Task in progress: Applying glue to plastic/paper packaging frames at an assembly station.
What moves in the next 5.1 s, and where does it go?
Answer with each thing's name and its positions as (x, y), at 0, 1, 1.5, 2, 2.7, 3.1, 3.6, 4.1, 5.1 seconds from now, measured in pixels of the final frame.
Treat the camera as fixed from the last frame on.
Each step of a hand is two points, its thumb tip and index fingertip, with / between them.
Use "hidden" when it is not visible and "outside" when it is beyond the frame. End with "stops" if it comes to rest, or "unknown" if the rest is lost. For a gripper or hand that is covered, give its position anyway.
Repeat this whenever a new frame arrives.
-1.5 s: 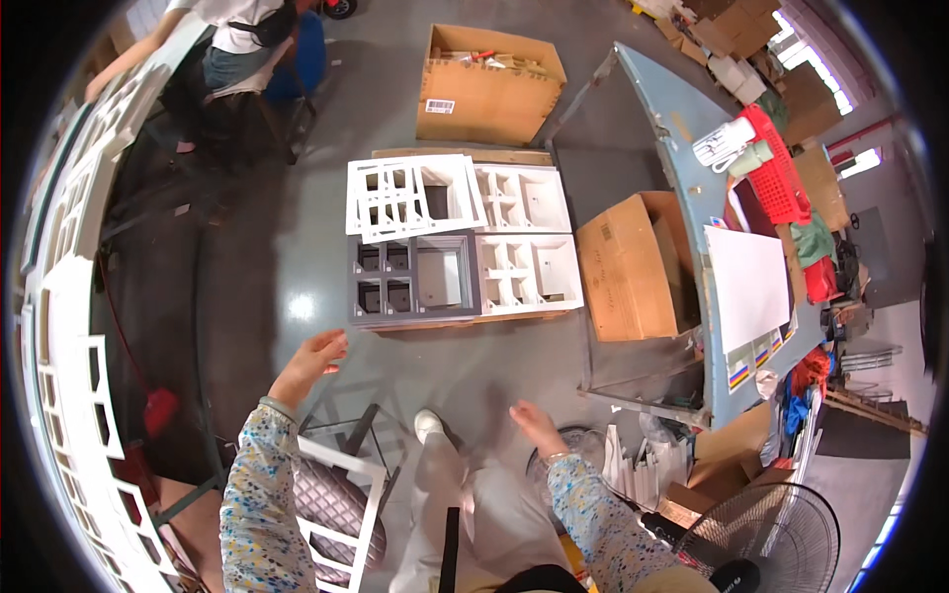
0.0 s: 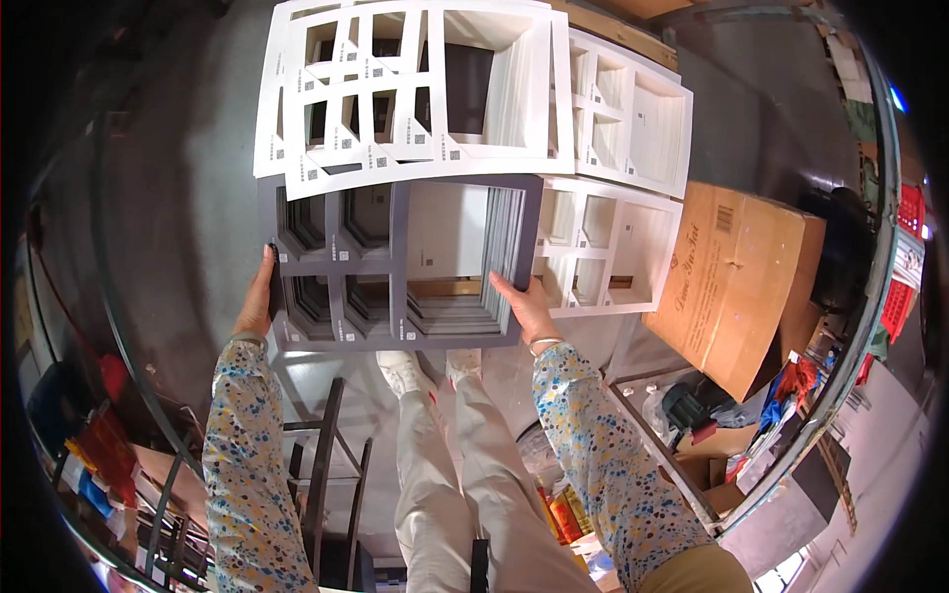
stack of dark grey cut-out frames: (400, 262) (400, 285) (394, 330) (534, 503) outside outside outside outside outside
left hand: (266, 247)/(285, 253) (255, 244)/(272, 254) (246, 305)/(266, 309) (339, 425)/(348, 408) outside outside outside outside outside
right hand: (492, 276)/(507, 272) (478, 334)/(481, 327) (489, 366)/(490, 353) (642, 427)/(632, 409) (623, 560)/(607, 467) outside outside outside outside

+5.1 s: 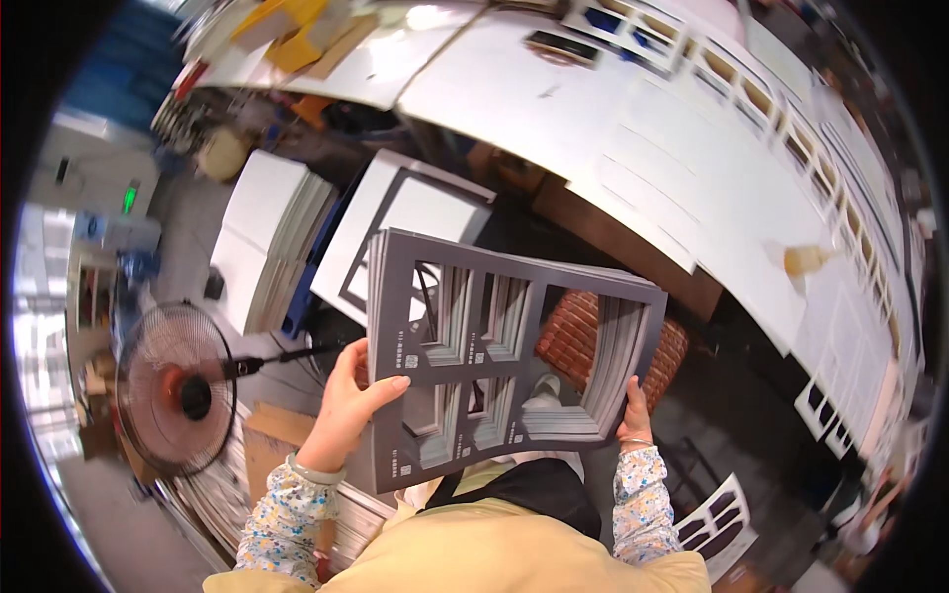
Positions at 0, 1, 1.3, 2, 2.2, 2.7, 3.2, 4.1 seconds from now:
stack of dark grey cut-out frames: (512, 360) (177, 311) (202, 303) (439, 347) (423, 286) (417, 265) (422, 265) (431, 267)
right hand: (633, 375)/(606, 365) (587, 255)/(503, 207) (541, 264)/(477, 234) (516, 286)/(517, 293) (470, 211)/(476, 214) (439, 186)/(456, 195) (451, 192)/(467, 198) (473, 189)/(490, 189)

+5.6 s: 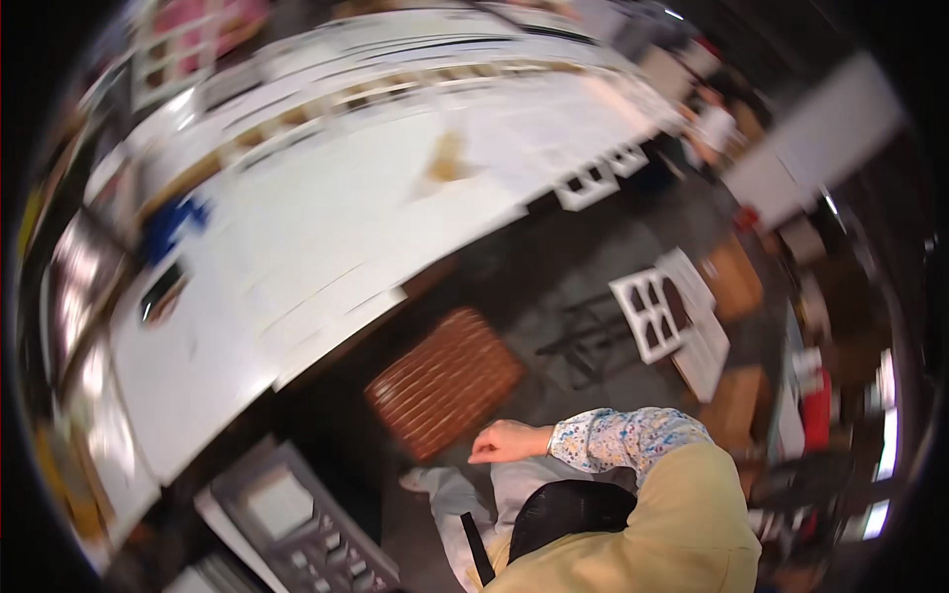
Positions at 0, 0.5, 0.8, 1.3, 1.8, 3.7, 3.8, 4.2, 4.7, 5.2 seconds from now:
left hand: (418, 576)/(436, 582) (504, 481)/(497, 489) (582, 404)/(574, 409) (734, 307)/(733, 294) (703, 305)/(695, 307) (667, 274)/(659, 271) (665, 271)/(656, 267) (668, 274)/(656, 268) (674, 272)/(658, 274) (674, 272)/(659, 279)
right hand: (473, 461)/(478, 455) (639, 459)/(641, 466) (677, 430)/(672, 439) (691, 432)/(687, 438) (721, 390)/(718, 395) (705, 330)/(705, 330) (705, 330)/(704, 330) (703, 331)/(702, 331) (703, 334)/(693, 341) (708, 318)/(697, 334)

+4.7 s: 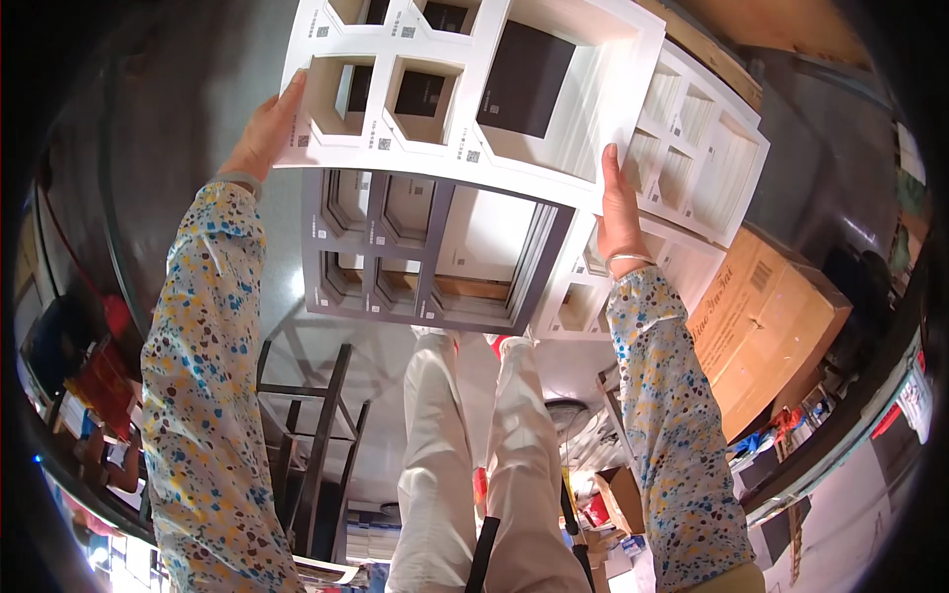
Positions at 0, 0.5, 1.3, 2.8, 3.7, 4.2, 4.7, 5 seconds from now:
stack of white cut-out frames: (472, 77) (453, 97) (433, 103) outside outside outside (247, 592) (242, 578)
left hand: (302, 70)/(295, 97) (295, 78)/(308, 107) (270, 65)/(301, 76) outside outside outside outside outside/(272, 586)
right hand: (619, 166)/(597, 161) (604, 135)/(594, 159) (621, 128)/(580, 136) outside outside outside outside outside/(211, 585)

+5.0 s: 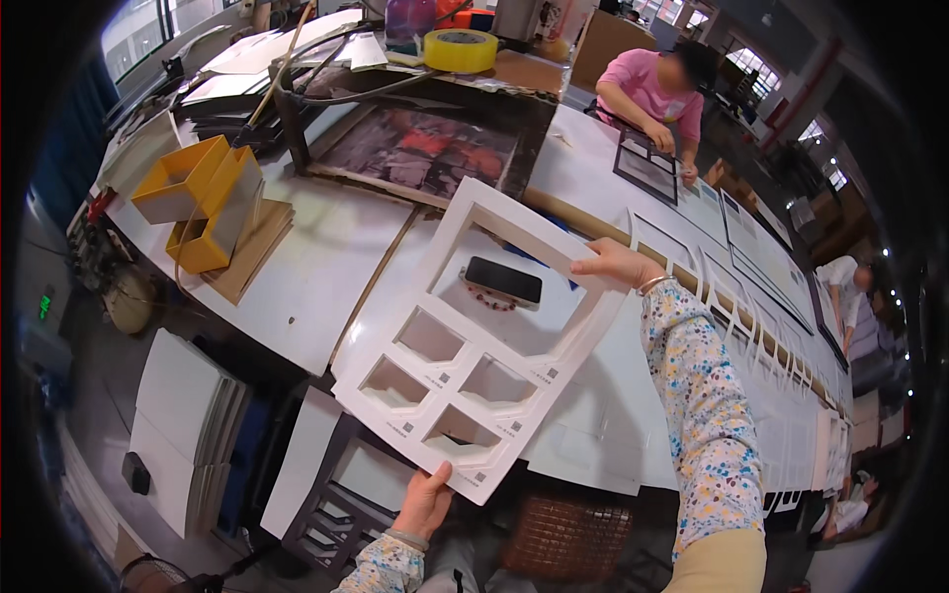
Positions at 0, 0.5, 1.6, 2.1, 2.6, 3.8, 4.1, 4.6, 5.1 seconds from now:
stack of white cut-out frames: (477, 341) (471, 331) (464, 338) (469, 336) (472, 341) (482, 364) (482, 362) (485, 359) (491, 352)
black smartphone: (503, 280) (503, 280) (503, 280) (502, 281) (519, 300) (529, 311) (534, 313) (544, 317) (544, 317)
left hand: (447, 464)/(447, 445) (480, 447)/(471, 432) (488, 441)/(476, 431) (486, 442)/(477, 434) (489, 443)/(478, 435) (503, 470)/(489, 460) (500, 475)/(487, 464) (411, 324)/(391, 291) (427, 301)/(424, 294)
right hand: (571, 268)/(574, 270) (552, 246)/(567, 251) (528, 282)/(535, 260) (479, 304)/(477, 258) (542, 312)/(509, 301) (540, 343)/(547, 298) (546, 327)/(561, 282) (579, 312)/(579, 320) (563, 324)/(553, 331)

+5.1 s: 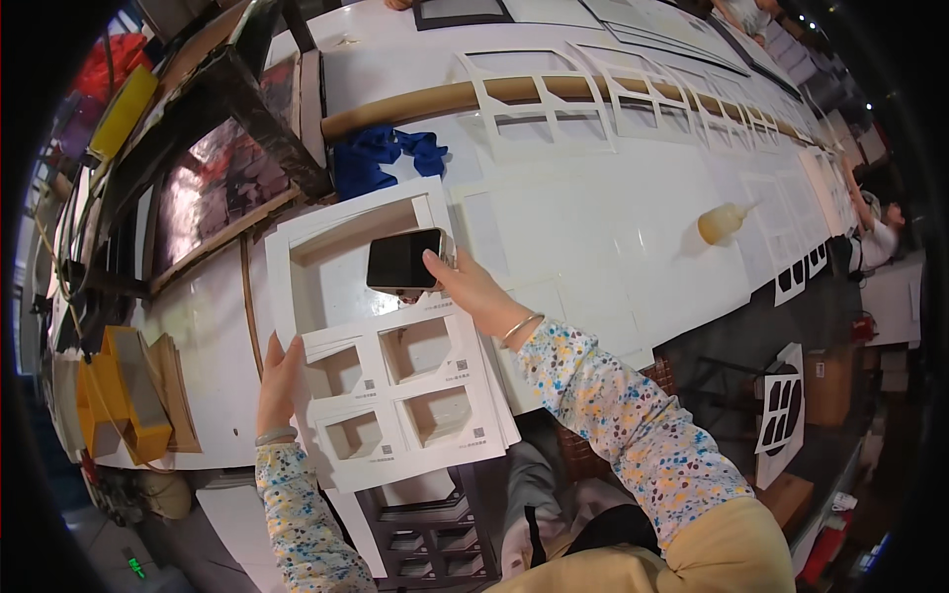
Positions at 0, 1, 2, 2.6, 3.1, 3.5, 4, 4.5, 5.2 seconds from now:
stool with brown woven seat: (581, 445) (581, 445) (656, 430) (708, 441) (691, 471) (695, 506) (723, 484) (774, 453) hidden
left hand: (293, 337)/(294, 325) (570, 558)/(557, 553) (548, 550)/(534, 543) (579, 530)/(575, 535) unknown
right hand: (429, 251)/(434, 255) (678, 422)/(677, 423) (632, 413)/(641, 403) (682, 415)/(685, 413) (675, 449)/(678, 453) (653, 439)/(657, 436) (654, 406)/(659, 401) (681, 399)/(681, 395) (694, 357)/(695, 356)

